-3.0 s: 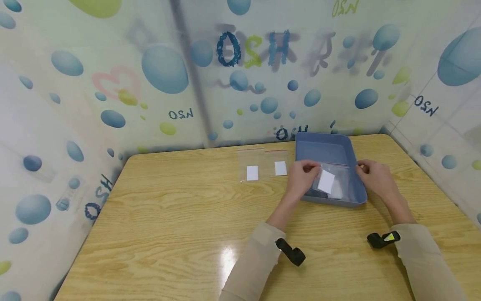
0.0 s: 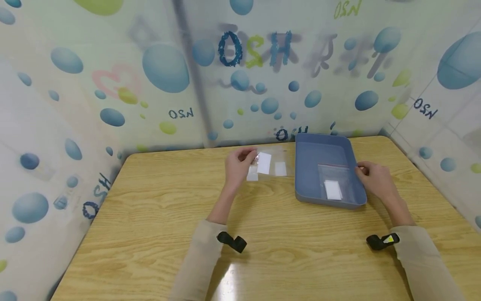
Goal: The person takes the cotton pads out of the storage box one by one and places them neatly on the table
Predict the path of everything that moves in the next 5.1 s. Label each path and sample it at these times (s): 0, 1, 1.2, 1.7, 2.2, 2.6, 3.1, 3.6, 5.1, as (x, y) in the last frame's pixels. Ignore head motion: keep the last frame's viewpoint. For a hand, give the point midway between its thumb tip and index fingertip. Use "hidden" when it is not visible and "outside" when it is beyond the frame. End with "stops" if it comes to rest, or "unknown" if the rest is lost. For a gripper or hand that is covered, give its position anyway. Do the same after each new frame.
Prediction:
clear zip bag with white cotton pad: (268, 161) (242, 158) (237, 158) (227, 159) (223, 164) (221, 167) stops
left hand: (252, 151) (226, 149) (221, 149) (212, 150) (207, 156) (206, 161) (204, 165) (206, 167) (215, 156)

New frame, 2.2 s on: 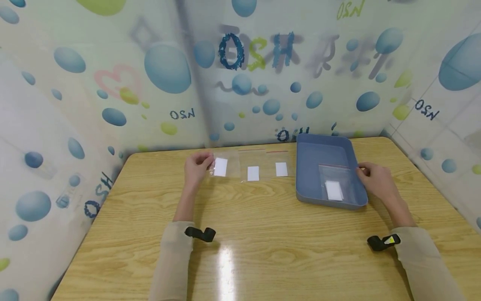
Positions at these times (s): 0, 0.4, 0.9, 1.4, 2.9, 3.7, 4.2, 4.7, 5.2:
left hand: (209, 156) (208, 161) (206, 165) (207, 167) (217, 156) (240, 151) (262, 150) (280, 152) (297, 158)

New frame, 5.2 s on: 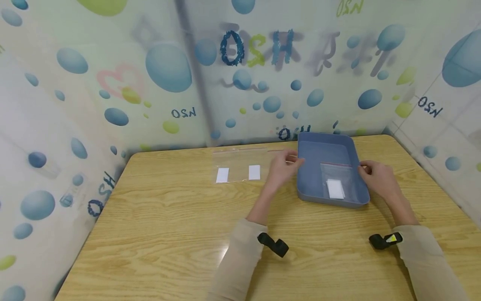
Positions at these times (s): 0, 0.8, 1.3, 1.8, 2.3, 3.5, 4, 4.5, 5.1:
clear zip bag with white cotton pad: (335, 182) (335, 182) (335, 182) (335, 182) (337, 182) (336, 175) (336, 174) (333, 172) (323, 170)
left hand: (298, 157) (315, 166) (318, 169) (319, 173) (322, 175) (322, 169) (322, 167) (315, 162) (301, 159)

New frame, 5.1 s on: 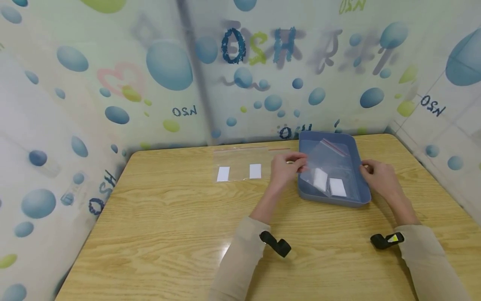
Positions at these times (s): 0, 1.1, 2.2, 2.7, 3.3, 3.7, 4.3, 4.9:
clear zip bag with white cotton pad: (325, 169) (282, 162) (239, 159) (220, 160) (202, 163) (197, 166) stops
left hand: (303, 158) (262, 155) (221, 157) (202, 158) (186, 161) (179, 164) stops

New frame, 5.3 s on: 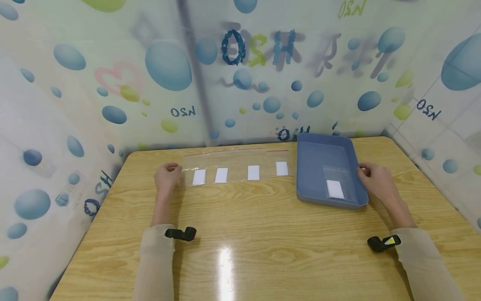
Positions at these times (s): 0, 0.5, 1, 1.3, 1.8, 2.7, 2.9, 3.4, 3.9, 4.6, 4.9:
left hand: (175, 166) (184, 159) (200, 155) (209, 154) (224, 154) (258, 156) (267, 156) (287, 160) (306, 165) (318, 171) (320, 172)

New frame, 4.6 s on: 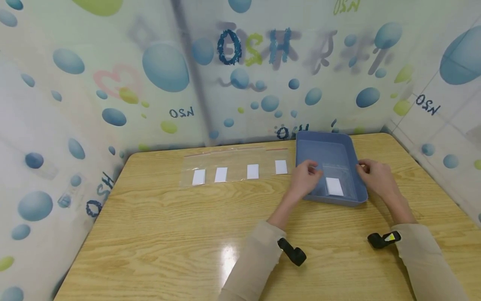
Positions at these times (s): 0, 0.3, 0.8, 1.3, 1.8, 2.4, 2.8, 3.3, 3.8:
clear zip bag with white cotton pad: (334, 181) (334, 181) (334, 181) (338, 181) (339, 182) (342, 181) (339, 177) (335, 172) (326, 170)
left hand: (316, 169) (318, 170) (322, 173) (323, 180) (328, 181) (333, 178) (330, 173) (325, 169) (316, 166)

